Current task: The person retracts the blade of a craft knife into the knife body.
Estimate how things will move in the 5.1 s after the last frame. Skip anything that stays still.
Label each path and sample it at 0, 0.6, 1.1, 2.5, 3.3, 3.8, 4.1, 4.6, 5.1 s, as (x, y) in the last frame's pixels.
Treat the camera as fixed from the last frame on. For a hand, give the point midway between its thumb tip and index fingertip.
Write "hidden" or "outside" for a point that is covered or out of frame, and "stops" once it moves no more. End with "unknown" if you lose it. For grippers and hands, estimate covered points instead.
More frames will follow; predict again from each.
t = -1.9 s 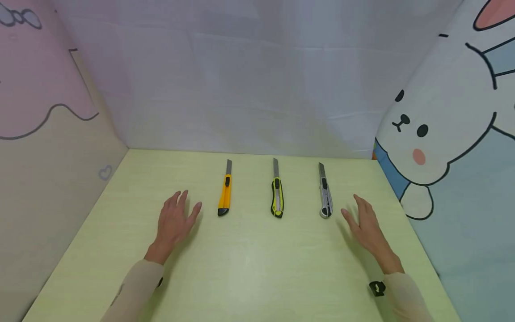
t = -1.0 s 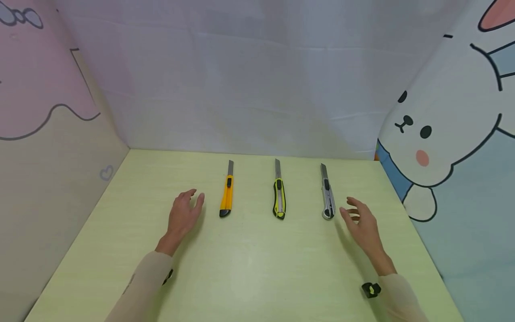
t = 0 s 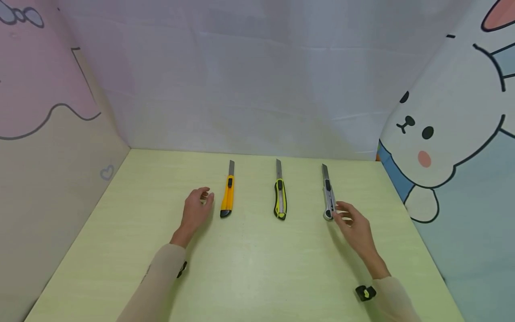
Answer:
yellow craft knife with black end cap: (229, 193) (229, 193) (229, 193) (229, 193) (230, 192) (230, 194) (230, 195) (232, 197) (238, 200)
left hand: (210, 192) (216, 192) (218, 191) (225, 193) (229, 193) (228, 195) (229, 196) (231, 197) (236, 200)
right hand: (333, 208) (329, 210) (325, 211) (317, 218) (317, 219) (315, 218) (313, 217) (307, 215) (304, 216)

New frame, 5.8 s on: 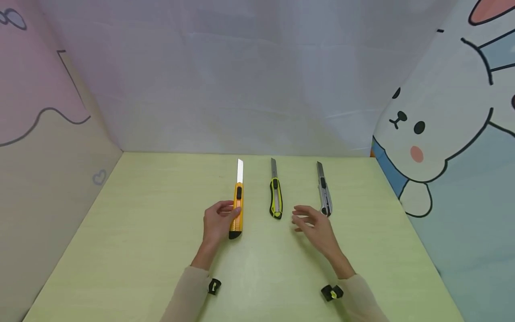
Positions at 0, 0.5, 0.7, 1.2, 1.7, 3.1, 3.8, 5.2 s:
yellow craft knife with black end cap: (238, 206) (242, 212) (244, 213) (252, 219) (259, 223) (267, 228) (269, 229) (272, 232)
left hand: (236, 206) (239, 212) (242, 214) (249, 218) (257, 223) (264, 228) (266, 231) (270, 233)
right hand: (292, 214) (286, 215) (282, 217) (274, 219) (269, 221) (267, 221) (267, 218) (268, 213)

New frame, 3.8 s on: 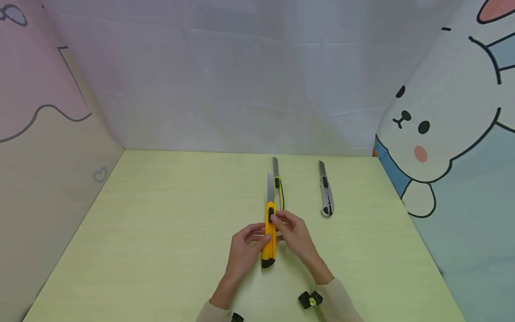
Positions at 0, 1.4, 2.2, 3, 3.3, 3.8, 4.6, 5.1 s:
right hand: (269, 217) (270, 213) (271, 212) (270, 212) (270, 212) (270, 213) (273, 207) (271, 208)

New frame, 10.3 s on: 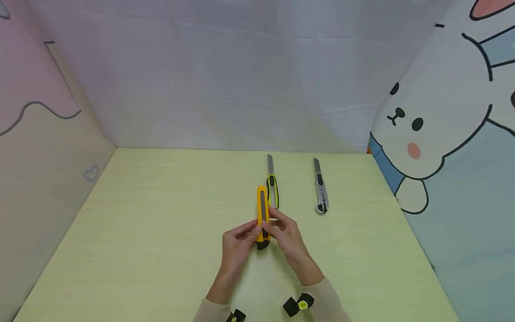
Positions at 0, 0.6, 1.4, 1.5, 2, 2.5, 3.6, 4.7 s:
yellow craft knife with black end cap: (263, 217) (261, 216) (255, 213) (253, 212) (247, 210) (241, 210) (224, 215) (217, 222)
left hand: (258, 224) (257, 222) (250, 218) (249, 218) (244, 216) (237, 216) (220, 221) (212, 226)
right hand: (263, 214) (261, 217) (257, 214) (256, 213) (251, 212) (243, 211) (225, 217) (218, 224)

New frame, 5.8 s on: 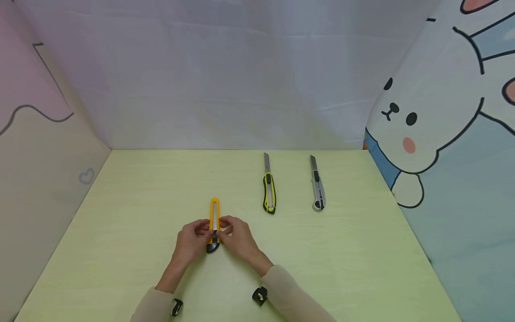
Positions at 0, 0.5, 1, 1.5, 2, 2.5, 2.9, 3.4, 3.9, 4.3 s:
right hand: (216, 227) (218, 227) (228, 217) (239, 209) (249, 200) (260, 192) (267, 187) stops

